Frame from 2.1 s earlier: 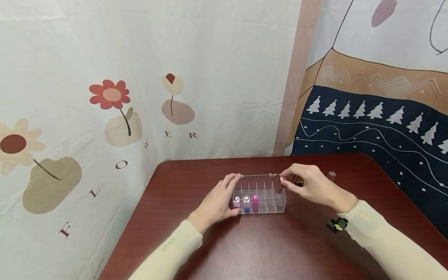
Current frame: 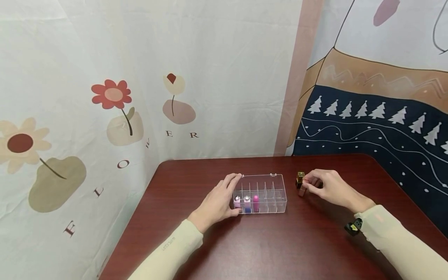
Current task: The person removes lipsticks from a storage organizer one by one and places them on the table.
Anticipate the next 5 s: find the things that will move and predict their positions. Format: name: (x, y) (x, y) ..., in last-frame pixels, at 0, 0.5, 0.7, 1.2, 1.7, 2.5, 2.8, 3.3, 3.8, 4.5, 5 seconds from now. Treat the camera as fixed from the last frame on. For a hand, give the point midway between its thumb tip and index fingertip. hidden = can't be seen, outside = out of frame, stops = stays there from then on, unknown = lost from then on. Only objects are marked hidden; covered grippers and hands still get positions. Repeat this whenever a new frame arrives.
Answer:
right hand: (298, 185) (297, 187) (297, 187) (297, 185) (297, 182) (277, 185) (266, 190) (255, 196) (250, 198) stops

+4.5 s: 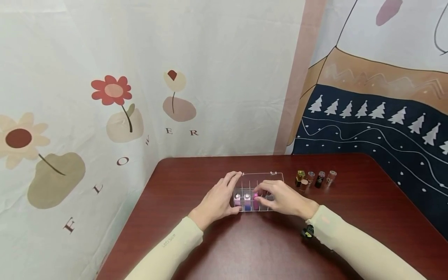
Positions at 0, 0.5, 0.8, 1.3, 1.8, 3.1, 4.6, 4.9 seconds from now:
hot pink lipstick: (256, 201) (256, 202) (256, 201) (257, 201) (259, 196) (294, 177) (313, 182) (312, 186)
right hand: (249, 198) (249, 198) (248, 198) (249, 198) (253, 194) (291, 173) (309, 179) (308, 183)

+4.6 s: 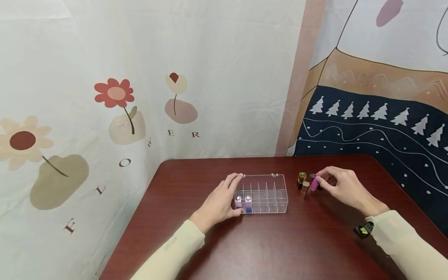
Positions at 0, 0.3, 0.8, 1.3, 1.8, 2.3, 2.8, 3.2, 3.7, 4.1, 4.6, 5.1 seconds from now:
right hand: (311, 180) (310, 184) (309, 187) (309, 186) (310, 184) (309, 179) (298, 178) (289, 181) (278, 189) (265, 193) (251, 196) (243, 199)

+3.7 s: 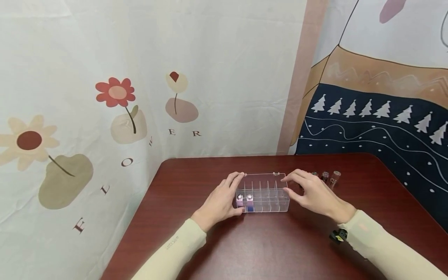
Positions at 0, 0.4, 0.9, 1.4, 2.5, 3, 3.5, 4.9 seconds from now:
pink and blue gradient lipstick: (250, 204) (250, 204) (250, 204) (250, 204) (250, 203) (250, 199) (252, 195) (269, 187)
right hand: (279, 187) (266, 191) (252, 195) (244, 198) (242, 198) (244, 194) (245, 190) (264, 184)

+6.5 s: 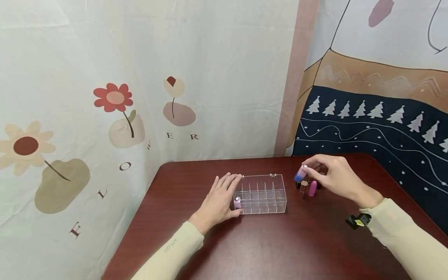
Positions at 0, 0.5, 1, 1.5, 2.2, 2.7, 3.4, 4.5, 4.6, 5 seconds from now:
pink and blue gradient lipstick: (301, 174) (316, 170) (326, 172) (329, 178) (327, 184) (326, 187) stops
right hand: (297, 170) (314, 166) (323, 168) (325, 173) (321, 179) (320, 182) (319, 183) (319, 183) (320, 182) (319, 177)

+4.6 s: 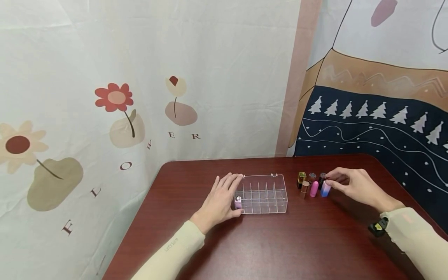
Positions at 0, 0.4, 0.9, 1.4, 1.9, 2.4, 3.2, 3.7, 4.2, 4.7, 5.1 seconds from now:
right hand: (321, 182) (321, 177) (310, 175) (290, 178) (272, 183) (254, 189) (242, 197) (235, 201) (233, 202) stops

